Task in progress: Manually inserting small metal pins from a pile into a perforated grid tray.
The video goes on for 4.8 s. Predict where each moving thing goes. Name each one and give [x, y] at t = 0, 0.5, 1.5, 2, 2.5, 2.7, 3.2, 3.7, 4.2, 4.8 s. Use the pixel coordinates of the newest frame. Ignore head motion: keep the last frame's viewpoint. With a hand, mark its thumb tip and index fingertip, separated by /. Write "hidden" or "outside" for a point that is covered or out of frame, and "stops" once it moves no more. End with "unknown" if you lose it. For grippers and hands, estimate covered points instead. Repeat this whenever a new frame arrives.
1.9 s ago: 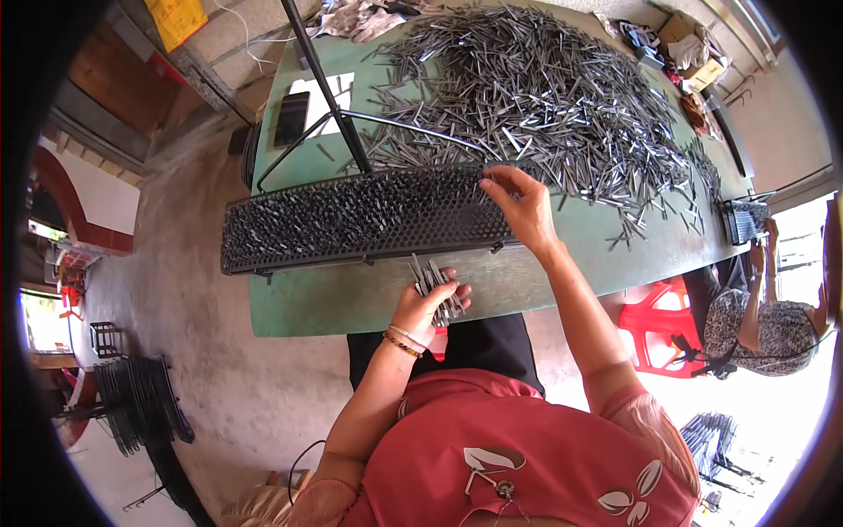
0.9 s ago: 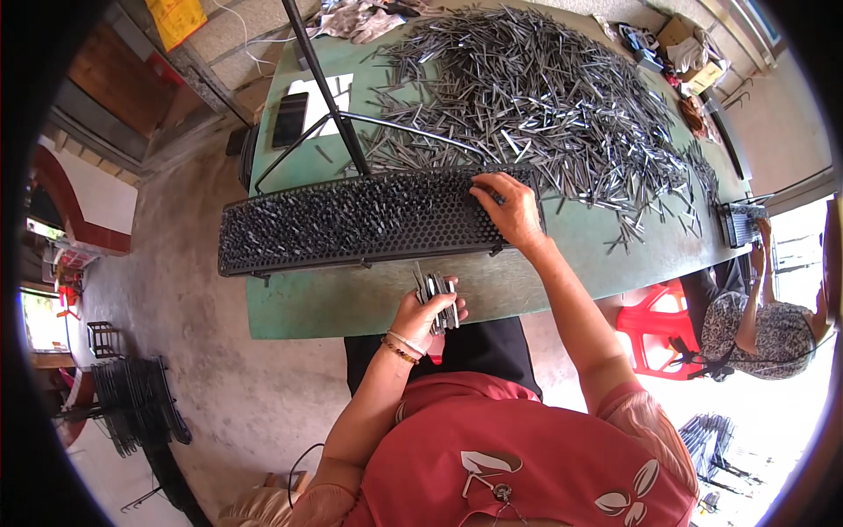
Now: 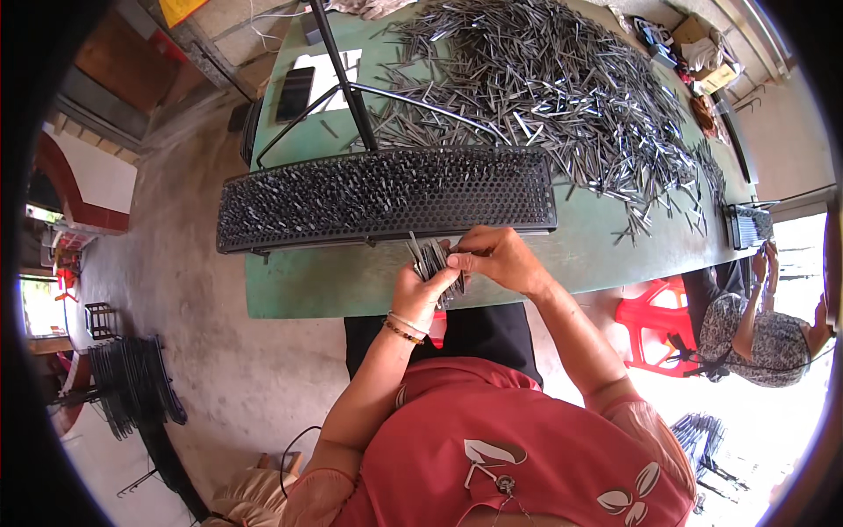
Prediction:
bundle of thin metal pins: [436, 267] [444, 267] [447, 277] [446, 279] [446, 269] [452, 273] [456, 281] [450, 276] [449, 275] [460, 275]
left hand: [455, 267]/[455, 253] [458, 270]/[458, 255] [464, 274]/[463, 265] [463, 276]/[462, 266] [466, 268]/[466, 258] [468, 270]/[471, 260] [470, 276]/[473, 264] [467, 273]/[469, 261] [466, 270]/[468, 258] [476, 281]/[479, 263]
right hand: [454, 264]/[452, 255] [467, 247]/[467, 246] [496, 168]/[501, 154] [496, 174]/[500, 163] [478, 235]/[476, 225] [488, 230]/[485, 222] [521, 162]/[524, 147] [505, 197]/[508, 188] [527, 196]/[530, 183] [524, 166]/[527, 156]

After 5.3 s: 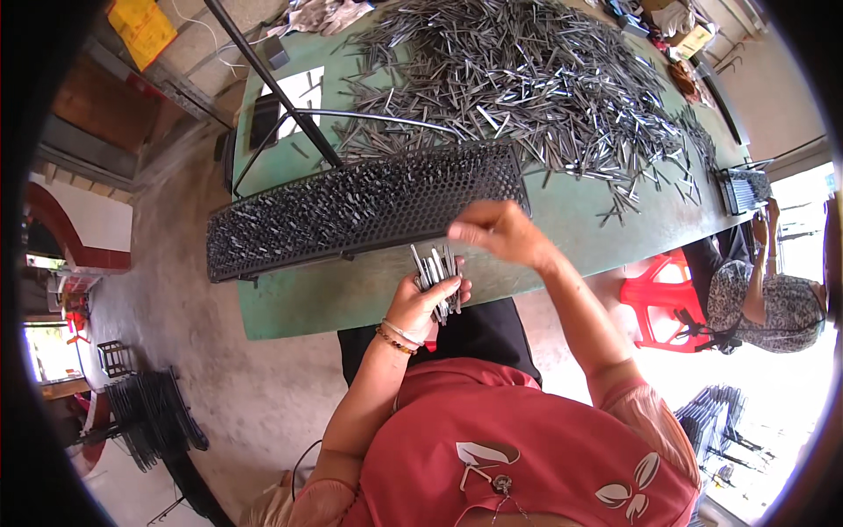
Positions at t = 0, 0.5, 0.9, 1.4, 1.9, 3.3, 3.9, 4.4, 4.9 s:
bundle of thin metal pins: [439, 278] [440, 280] [444, 283] [444, 284] [447, 283] [452, 277] [452, 272] [453, 270] [457, 264]
left hand: [455, 282]/[459, 267] [453, 272]/[459, 264] [457, 274]/[465, 267] [461, 281]/[465, 268] [462, 280]/[466, 268] [467, 273]/[473, 265] [467, 269]/[475, 264] stops
right hand: [460, 230]/[463, 226] [488, 211]/[482, 207] [505, 145]/[507, 136] [501, 150]/[504, 141] [500, 159]/[498, 147] [524, 146]/[522, 137] [503, 145]/[502, 137] [508, 147]/[506, 139] [503, 161]/[500, 144]

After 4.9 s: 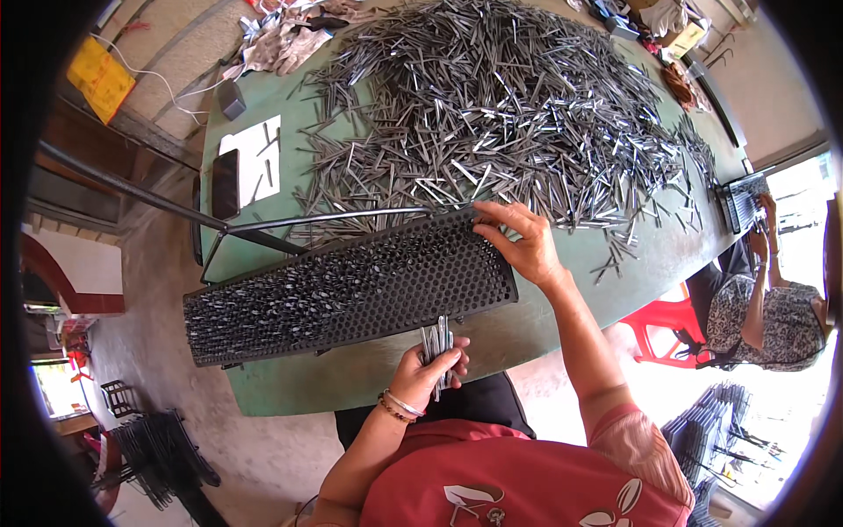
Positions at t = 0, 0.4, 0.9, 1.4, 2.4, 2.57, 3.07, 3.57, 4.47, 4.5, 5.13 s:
bundle of thin metal pins: [439, 349] [442, 355] [445, 350] [439, 348] [441, 363] [439, 365] [427, 367] stops
right hand: [483, 232]/[480, 213] [481, 241]/[471, 225] [477, 323]/[472, 312] [520, 251]/[517, 245] [502, 218]/[505, 211] [501, 218]/[506, 212] [452, 356]/[453, 344] [510, 216]/[516, 200] [453, 332]/[456, 320] [451, 336]/[454, 326] [478, 235]/[479, 219]

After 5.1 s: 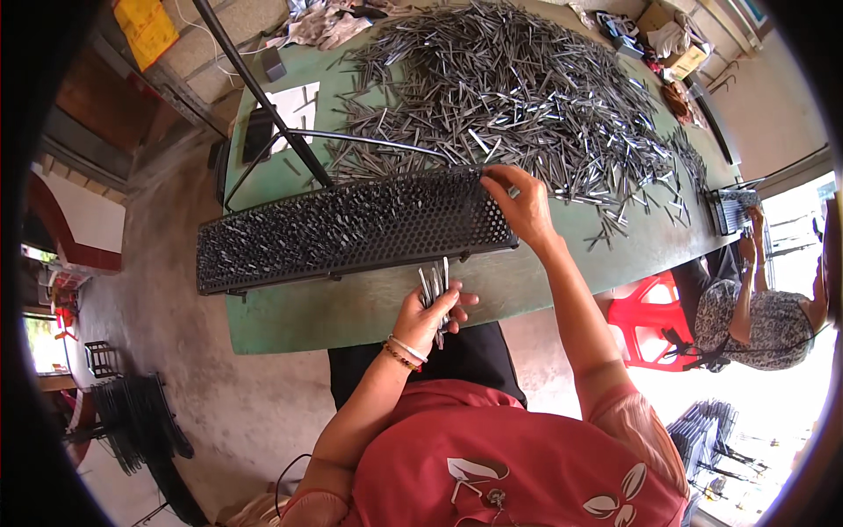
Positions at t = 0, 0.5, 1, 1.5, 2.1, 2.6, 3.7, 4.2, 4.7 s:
right hand: [488, 184]/[490, 172] [483, 184]/[486, 172] [483, 187]/[483, 174] [482, 188]/[480, 176] [482, 187]/[482, 180] [484, 189]/[483, 182] [494, 217]/[489, 216] [483, 187]/[482, 178] [481, 190]/[480, 181]

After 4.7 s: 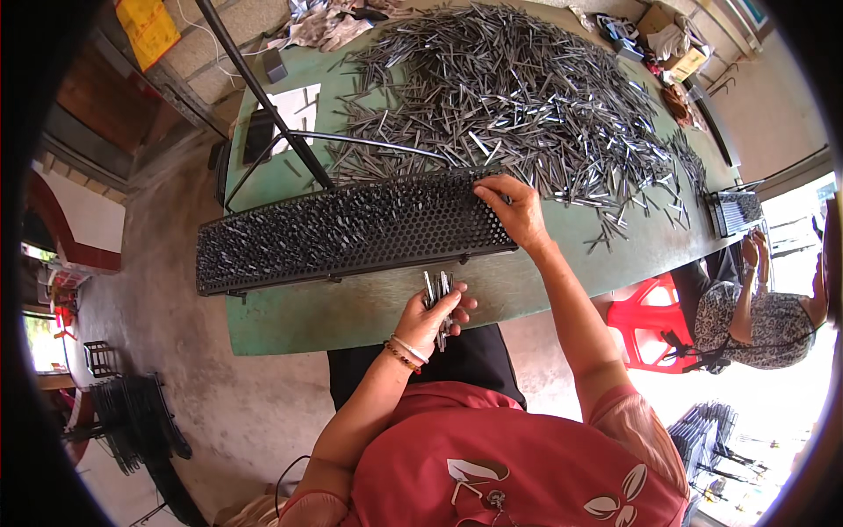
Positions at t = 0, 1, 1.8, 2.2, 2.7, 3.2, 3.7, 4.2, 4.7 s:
bundle of thin metal pins: hidden [438, 297] [436, 305] [420, 297] [425, 299] [441, 308] [438, 303] [396, 284] [385, 294]
right hand: [481, 193]/[481, 184] [457, 266]/[458, 261] [502, 178]/[503, 169] [499, 184]/[499, 174] [496, 190]/[496, 177] [497, 191]/[496, 177] [454, 276]/[455, 271] [449, 201]/[449, 186] [418, 211]/[413, 197]

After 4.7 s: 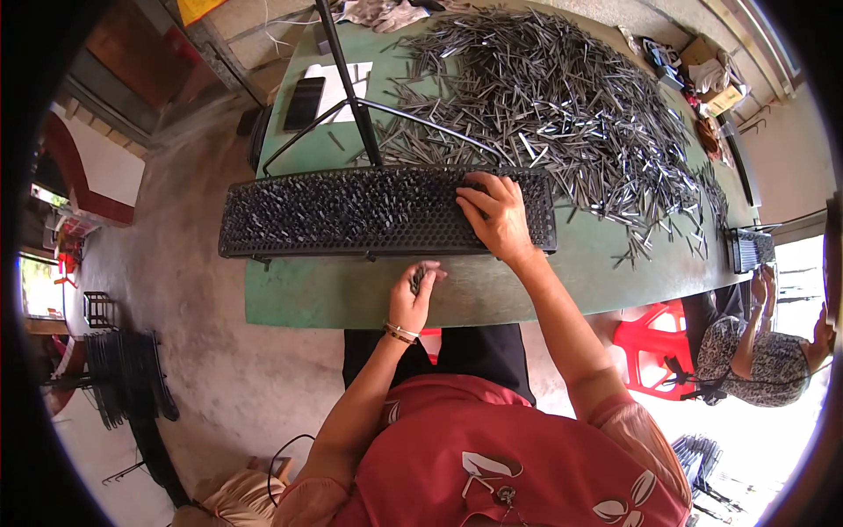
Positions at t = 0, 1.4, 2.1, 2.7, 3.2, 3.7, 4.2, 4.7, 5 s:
bundle of thin metal pins: [418, 279] [439, 285] [447, 292] [448, 294] [450, 294] [446, 289] [455, 289] stops
left hand: [433, 272]/[437, 264] [455, 274]/[464, 276] [461, 281]/[472, 280] [464, 284]/[475, 284] [463, 286]/[476, 284] [461, 277]/[475, 273] [469, 285]/[480, 281] [463, 284]/[480, 279] [469, 279]/[483, 276]
right hand: [466, 201]/[463, 187] [480, 188]/[480, 178] [481, 187]/[480, 178] [475, 193]/[473, 184] [475, 204]/[469, 193] [464, 261]/[462, 255] [493, 188]/[496, 177] [478, 222]/[479, 213] [473, 266]/[471, 265]

